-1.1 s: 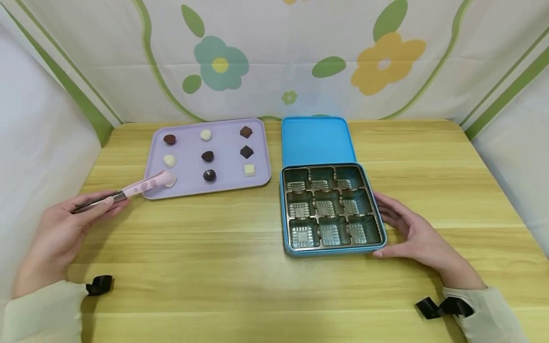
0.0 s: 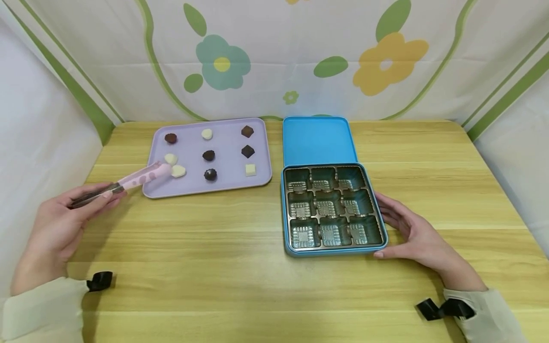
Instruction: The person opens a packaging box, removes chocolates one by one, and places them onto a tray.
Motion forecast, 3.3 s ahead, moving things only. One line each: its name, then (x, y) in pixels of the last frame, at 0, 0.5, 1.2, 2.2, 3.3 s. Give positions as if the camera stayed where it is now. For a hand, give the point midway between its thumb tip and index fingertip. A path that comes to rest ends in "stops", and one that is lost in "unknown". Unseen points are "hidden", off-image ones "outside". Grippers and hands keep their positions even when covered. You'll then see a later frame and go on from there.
pink-tipped metal tongs: (120, 187) (136, 185) (126, 192) (155, 206) (197, 217)
white chocolate: (178, 171) (178, 171) (169, 180) stops
left hand: (108, 192) (126, 188) (115, 195) (141, 208) (188, 223)

